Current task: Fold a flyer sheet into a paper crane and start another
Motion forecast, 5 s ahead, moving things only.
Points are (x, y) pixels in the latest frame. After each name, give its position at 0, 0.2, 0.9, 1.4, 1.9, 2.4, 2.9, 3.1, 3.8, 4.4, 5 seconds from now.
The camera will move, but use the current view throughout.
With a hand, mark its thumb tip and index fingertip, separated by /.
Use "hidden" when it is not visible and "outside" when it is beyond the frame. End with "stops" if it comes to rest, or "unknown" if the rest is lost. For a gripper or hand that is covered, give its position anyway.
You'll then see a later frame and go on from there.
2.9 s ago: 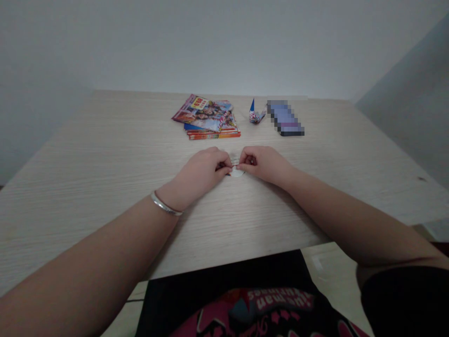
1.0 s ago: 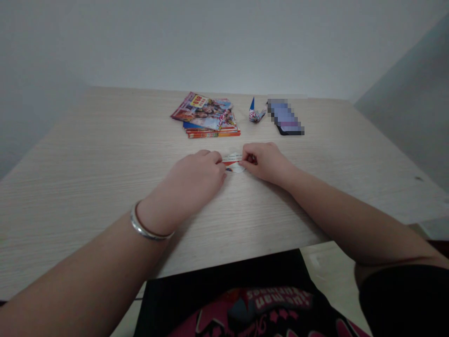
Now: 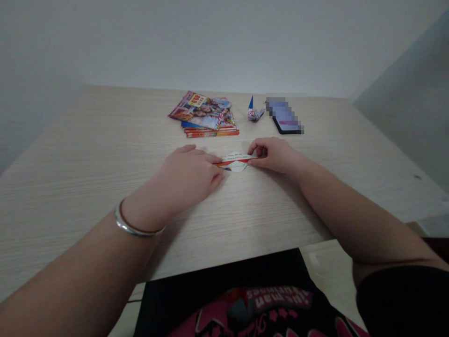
right hand: (249, 164)/(249, 157) (249, 164)/(249, 158) (240, 168)/(234, 159) (244, 163)/(230, 164) (244, 164)/(237, 167) (237, 171)/(233, 166) (235, 172)/(236, 175) (234, 172)/(237, 177) (242, 170)/(240, 173) stops

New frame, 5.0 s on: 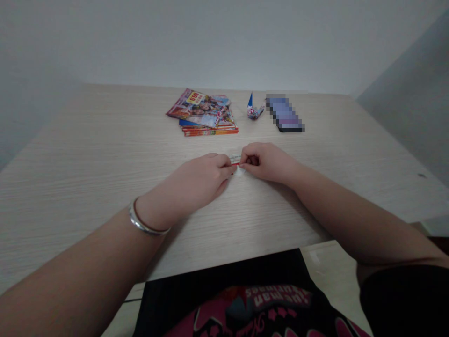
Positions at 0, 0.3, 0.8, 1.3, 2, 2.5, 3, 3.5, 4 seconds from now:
left hand: (229, 178)/(234, 173) (230, 177)/(233, 176) (230, 178)/(232, 175) (230, 179)/(235, 171) (229, 181)/(235, 172) (230, 183)/(236, 173) (229, 182)/(235, 175) (225, 179)/(219, 180) (225, 168)/(220, 169)
right hand: (243, 166)/(243, 169) (243, 165)/(244, 169) (245, 164)/(245, 168) (244, 165)/(245, 167) (251, 165)/(256, 164) (251, 161)/(258, 161) (243, 166)/(257, 165) (243, 167)/(256, 166) (251, 166)/(249, 167)

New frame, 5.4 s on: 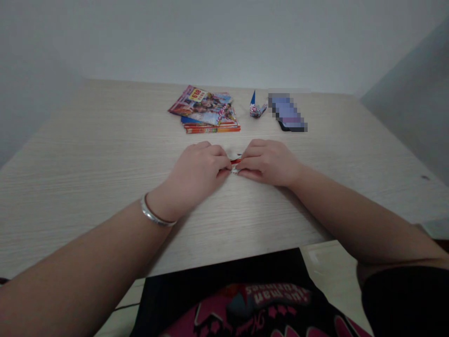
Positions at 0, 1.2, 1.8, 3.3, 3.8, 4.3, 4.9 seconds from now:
left hand: (228, 169)/(227, 172) (228, 168)/(225, 172) (227, 167)/(225, 173) (229, 167)/(224, 171) (226, 167)/(224, 164) (219, 167)/(218, 155) (221, 164)/(225, 154)
right hand: (236, 173)/(237, 171) (238, 168)/(241, 170) (239, 166)/(245, 171) (239, 166)/(245, 168) (241, 168)/(248, 164) (246, 169)/(256, 164) (252, 165)/(250, 155)

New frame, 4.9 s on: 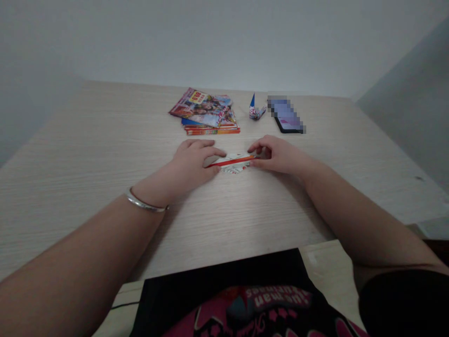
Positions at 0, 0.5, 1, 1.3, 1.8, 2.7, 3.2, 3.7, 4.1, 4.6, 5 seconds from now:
left hand: (218, 164)/(223, 155) (225, 171)/(227, 152) (221, 167)/(221, 168) (219, 165)/(223, 164) (225, 169)/(228, 172) (229, 170)/(230, 170) (226, 165)/(227, 166) (230, 164)/(225, 169) (226, 167)/(221, 173) (226, 167)/(220, 172) (224, 165)/(223, 168)
right hand: (249, 165)/(247, 156) (246, 167)/(244, 156) (243, 172)/(243, 165) (243, 170)/(242, 170) (242, 169)/(240, 171) (239, 167)/(238, 167) (242, 165)/(242, 168) (241, 163)/(238, 167) (237, 166)/(238, 171) stops

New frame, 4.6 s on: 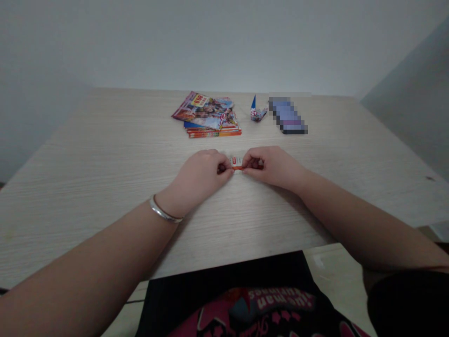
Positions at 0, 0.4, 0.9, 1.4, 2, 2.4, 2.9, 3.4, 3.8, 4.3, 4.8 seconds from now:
left hand: (230, 169)/(224, 175) (228, 168)/(228, 171) (229, 169)/(228, 170) (231, 168)/(227, 169) (232, 167)/(228, 169) (233, 169)/(228, 169) (232, 169)/(229, 159) (233, 172)/(228, 156) (232, 172)/(228, 156) (232, 170)/(234, 159) (231, 168)/(233, 155)
right hand: (244, 171)/(243, 171) (242, 170)/(240, 172) (239, 170)/(245, 174) (238, 169)/(246, 173) (238, 169)/(245, 172) (239, 169)/(246, 172) (240, 170)/(250, 168) (247, 170)/(258, 167) (246, 171)/(258, 165) (242, 169)/(251, 164) (240, 171)/(246, 157)

